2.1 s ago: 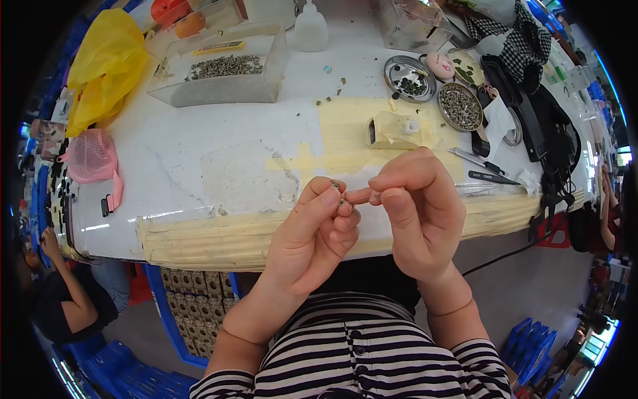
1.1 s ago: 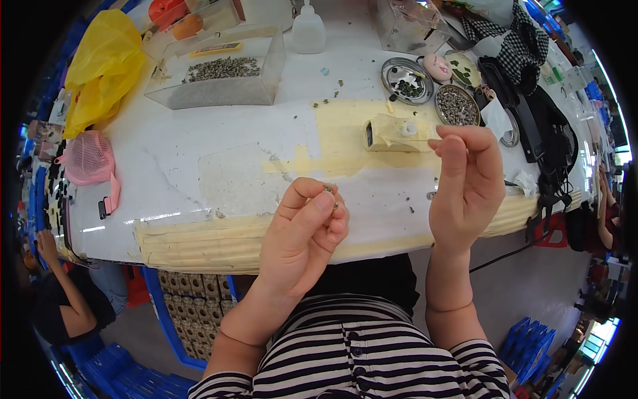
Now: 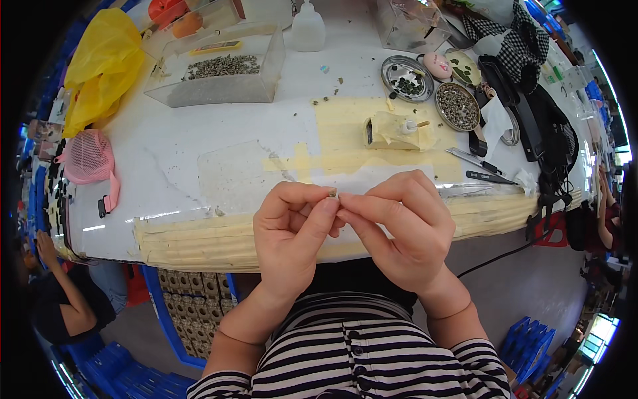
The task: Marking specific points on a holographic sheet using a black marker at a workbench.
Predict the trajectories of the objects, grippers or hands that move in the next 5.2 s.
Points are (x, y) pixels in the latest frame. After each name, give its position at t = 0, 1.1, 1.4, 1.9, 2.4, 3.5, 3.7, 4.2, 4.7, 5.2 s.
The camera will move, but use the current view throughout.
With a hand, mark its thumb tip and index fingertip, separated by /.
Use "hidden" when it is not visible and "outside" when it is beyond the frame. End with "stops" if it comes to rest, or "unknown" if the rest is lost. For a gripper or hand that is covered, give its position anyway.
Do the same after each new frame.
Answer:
small metal piece with green stone: (333, 194) (328, 206) (330, 209) (351, 218) (356, 219) (344, 206) stops
left hand: (325, 203)/(322, 192) (319, 217)/(320, 205) (326, 223)/(325, 209) (335, 222)/(343, 219) (342, 224)/(348, 222) (335, 218)/(337, 210) stops
right hand: (349, 213)/(349, 198) (353, 207)/(348, 187) (351, 206)/(352, 193) (356, 221)/(356, 204) (356, 225)/(355, 209) (349, 219)/(343, 194) stops

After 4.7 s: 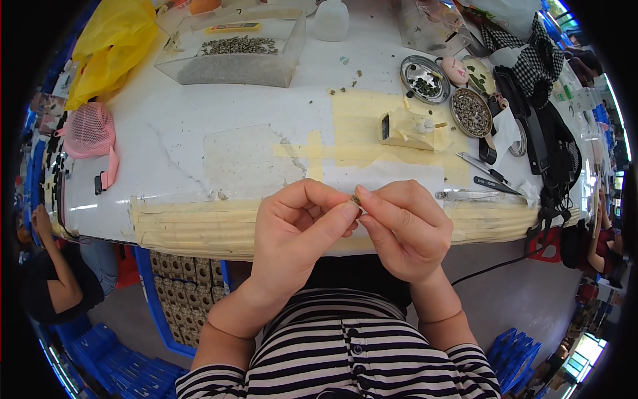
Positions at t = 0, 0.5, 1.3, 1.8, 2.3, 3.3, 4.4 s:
right hand: (357, 213)/(357, 189) (358, 215)/(355, 189) (360, 213)/(360, 186) (362, 212)/(363, 191) (362, 216)/(368, 200) (361, 217)/(364, 196) (363, 217)/(360, 200)

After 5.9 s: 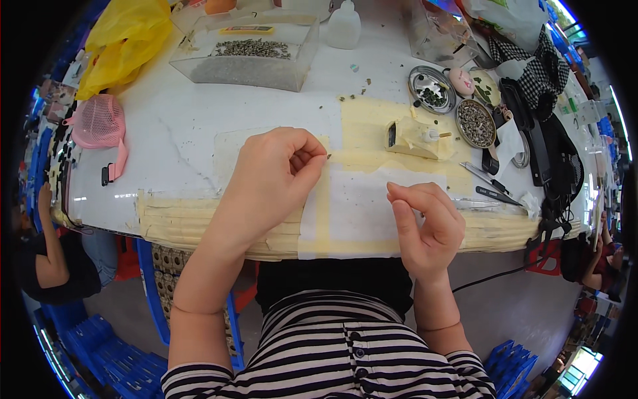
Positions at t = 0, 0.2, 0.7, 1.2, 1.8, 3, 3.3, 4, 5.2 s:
left hand: (320, 161)/(318, 159) (282, 156)/(278, 158) (202, 256)/(198, 260) (213, 232)/(200, 227) (263, 340)/(266, 323) (263, 330)/(263, 319) (251, 306)/(259, 288) (282, 305)/(286, 279) (292, 303)/(296, 279)
right hand: (391, 200)/(392, 188) (396, 198)/(395, 187) (395, 196)/(392, 189) (391, 193)/(388, 186) (391, 208)/(389, 200) (478, 206)/(481, 198) (435, 223)/(446, 218) (430, 207)/(436, 205) (462, 182)/(465, 177)

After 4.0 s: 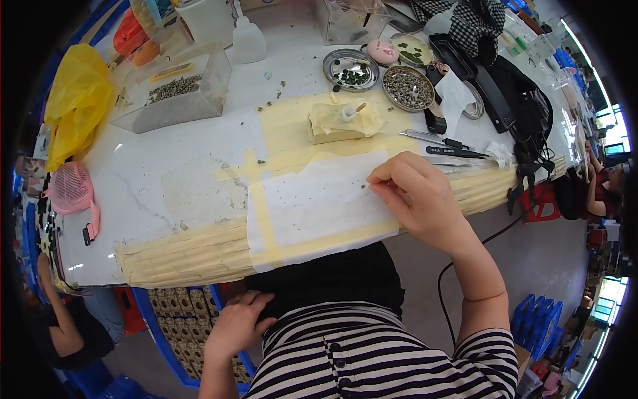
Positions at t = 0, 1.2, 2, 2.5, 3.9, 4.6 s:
blue holographic sheet: hidden hidden hidden hidden outside (69, 214)
left hand: (273, 322)/(270, 296) (281, 317)/(279, 293) (283, 317)/(281, 291) (265, 376)/(269, 362) unknown
right hand: (378, 187)/(383, 183) (409, 151)/(410, 145) (399, 137)/(406, 135) (421, 149)/(426, 143) outside (198, 213)/(139, 198)

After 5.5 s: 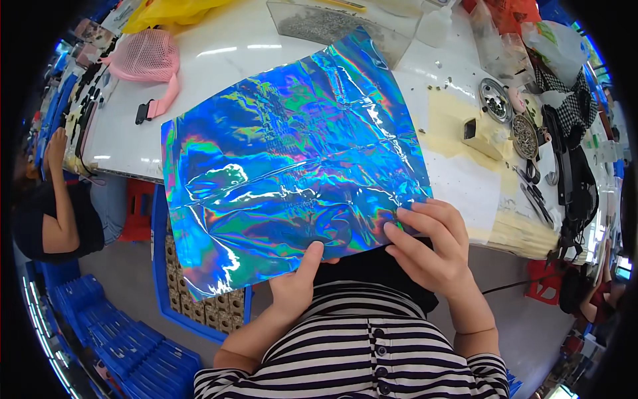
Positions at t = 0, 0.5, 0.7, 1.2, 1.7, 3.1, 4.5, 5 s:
blue holographic sheet: (294, 170) (286, 192) (287, 202) (285, 201) (287, 204) (269, 183) (268, 184) (265, 166)
left hand: (315, 246)/(311, 226) (285, 274)/(276, 250) (283, 283)/(276, 251) (274, 284)/(277, 258) (282, 288)/(284, 261) (220, 257)/(218, 239) (198, 252)/(185, 224) (217, 264)/(207, 230)
right hand: (392, 246)/(391, 228) (387, 255)/(385, 239) (388, 255)/(387, 237) (386, 251)/(388, 234) (390, 252)/(390, 236) (406, 214)/(412, 179) (402, 235)/(401, 210) (396, 214)/(408, 160)

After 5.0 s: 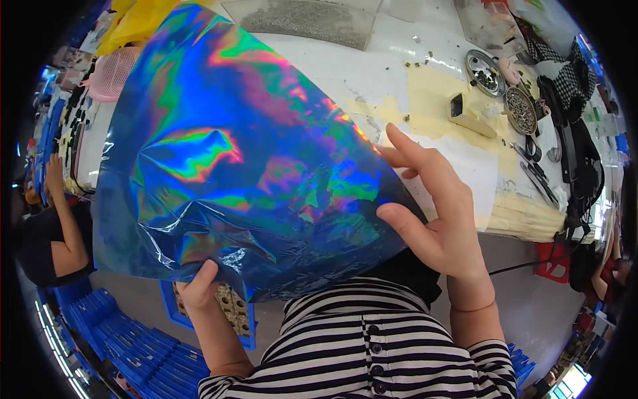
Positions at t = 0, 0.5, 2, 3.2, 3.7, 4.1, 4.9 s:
blue holographic sheet: (239, 170) (264, 176) (238, 159) (256, 175) (256, 178) (257, 173) (252, 180)
left hand: (210, 269)/(197, 237) (218, 253)/(213, 234) (192, 223)/(175, 198) (193, 230)/(172, 200) stops
right hand: (377, 208)/(384, 148) (384, 172)/(383, 141) (414, 180)/(420, 119) (420, 171)/(422, 116) (422, 170)/(422, 116) unknown

